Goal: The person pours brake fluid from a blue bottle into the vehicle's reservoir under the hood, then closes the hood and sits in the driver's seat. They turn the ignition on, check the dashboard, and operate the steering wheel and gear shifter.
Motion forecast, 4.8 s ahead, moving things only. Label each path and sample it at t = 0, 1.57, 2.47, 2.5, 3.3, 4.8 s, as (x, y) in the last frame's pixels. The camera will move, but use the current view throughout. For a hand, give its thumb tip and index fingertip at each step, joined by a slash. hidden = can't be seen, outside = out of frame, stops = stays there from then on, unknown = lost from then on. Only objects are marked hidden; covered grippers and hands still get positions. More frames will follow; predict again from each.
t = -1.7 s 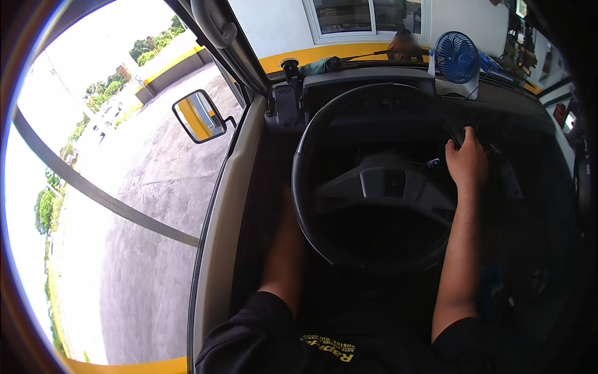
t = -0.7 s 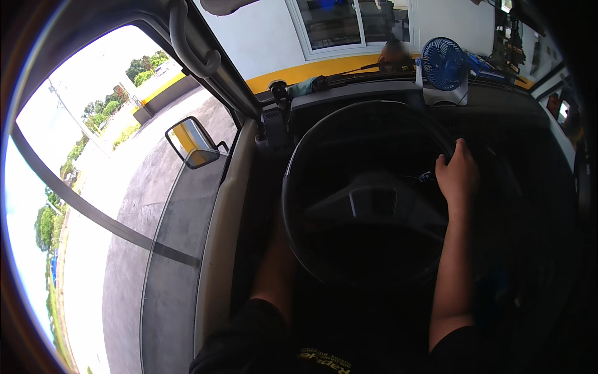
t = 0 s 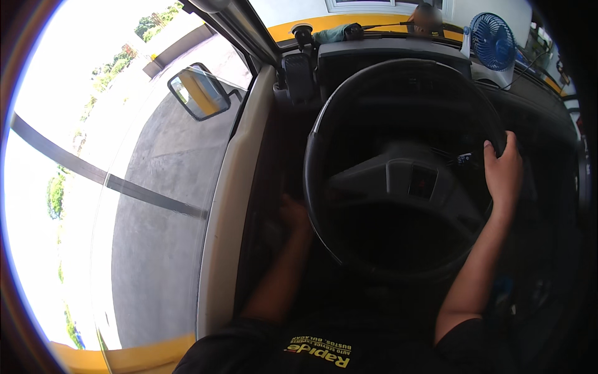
tinted door window glass: (149, 194) (84, 223) (122, 189) stops
left hand: (285, 190)/(297, 194) (302, 157)/(314, 157) (269, 142)/(284, 137) (270, 141)/(284, 137) (338, 47)/(332, 46) (413, 70)/(378, 68)
right hand: (490, 140)/(502, 132) (490, 142)/(505, 131) (482, 145)/(494, 140) (481, 144)/(494, 140) (456, 98)/(464, 92) (456, 100)/(467, 89)

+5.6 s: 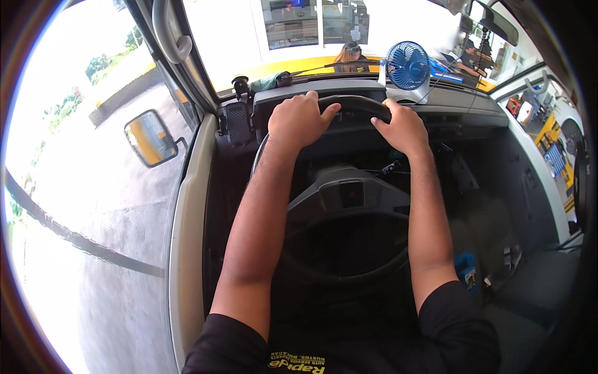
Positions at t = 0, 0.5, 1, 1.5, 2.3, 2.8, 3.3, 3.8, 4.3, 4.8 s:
left hand: (338, 107)/(309, 109) (336, 107)/(307, 108) (336, 106)/(307, 108) (366, 108)/(339, 97) (293, 126)/(267, 127) (268, 187)/(254, 185) (277, 150)/(265, 144) (254, 188)/(237, 180) (258, 191)/(245, 186) (258, 191)/(245, 186)
right hand: (375, 121)/(383, 107) (375, 121)/(382, 107) (374, 119)/(382, 107) (395, 134)/(405, 129) (380, 124)/(387, 108) (351, 110)/(353, 93) (387, 128)/(395, 108) (427, 167)/(431, 156) (424, 198)/(424, 191) (423, 179)/(427, 166)

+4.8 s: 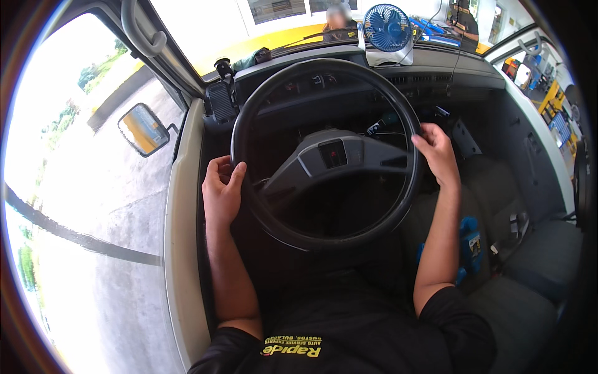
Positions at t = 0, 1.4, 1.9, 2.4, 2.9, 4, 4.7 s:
left hand: (242, 162)/(231, 159) (280, 99)/(262, 94) (275, 104)/(258, 101) (281, 99)/(262, 94) (276, 103)/(257, 99) (273, 107)/(255, 100) (272, 107)/(255, 100)
right hand: (412, 138)/(416, 125) (370, 89)/(378, 75) (363, 84)/(370, 70) (370, 88)/(378, 73) (364, 84)/(372, 68) (294, 266)/(296, 262) (315, 296)/(315, 280)

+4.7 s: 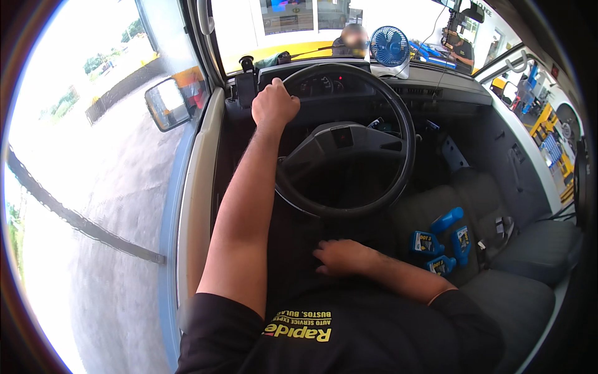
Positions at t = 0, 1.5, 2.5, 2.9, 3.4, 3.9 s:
left hand: (292, 98)/(277, 91) (287, 100)/(270, 91) (288, 96)/(266, 84) (369, 201)/(371, 197) (375, 273)/(368, 267) (326, 256)/(314, 254)
right hand: (317, 270)/(317, 256) (368, 289)/(358, 275) (385, 275)/(384, 265) (381, 272)/(379, 266) (388, 266)/(388, 264) (373, 279)/(374, 273)

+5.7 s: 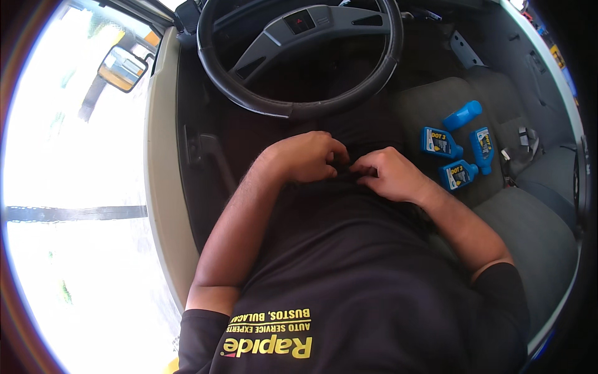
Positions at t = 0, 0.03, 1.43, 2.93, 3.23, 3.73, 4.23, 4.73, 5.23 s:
left hand: (333, 175)/(340, 162) (332, 176)/(340, 164) (335, 186)/(339, 182) (336, 165)/(336, 158) (339, 170)/(344, 166) (354, 174)/(358, 173) (301, 170)/(291, 168) (278, 198)/(274, 197) (282, 188)/(276, 193)
right hand: (364, 180)/(354, 170) (364, 181)/(353, 171) (371, 194)/(360, 193) (393, 186)/(386, 180) (402, 194)/(393, 185) (386, 185)/(375, 180) (355, 182)/(352, 178) (339, 193)/(343, 186) (325, 193)/(324, 185)

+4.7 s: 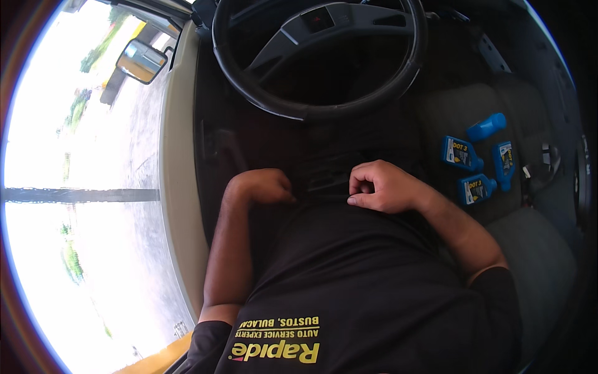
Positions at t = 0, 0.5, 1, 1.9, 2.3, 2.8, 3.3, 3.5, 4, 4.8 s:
left hand: (291, 199)/(287, 197) (294, 190)/(288, 194) (309, 161)/(299, 177) (315, 136)/(309, 157) (293, 168)/(291, 172) (291, 181)/(292, 169) (310, 191)/(310, 186) (300, 189)/(299, 185) (358, 185)/(356, 178) outside
right hand: (349, 201)/(356, 194) (335, 200)/(335, 192) (334, 184)/(339, 181) (328, 185)/(325, 181) (326, 191)/(326, 181) (304, 169)/(304, 166) (347, 158)/(346, 160) (391, 163)/(391, 162) (416, 193)/(409, 189) outside

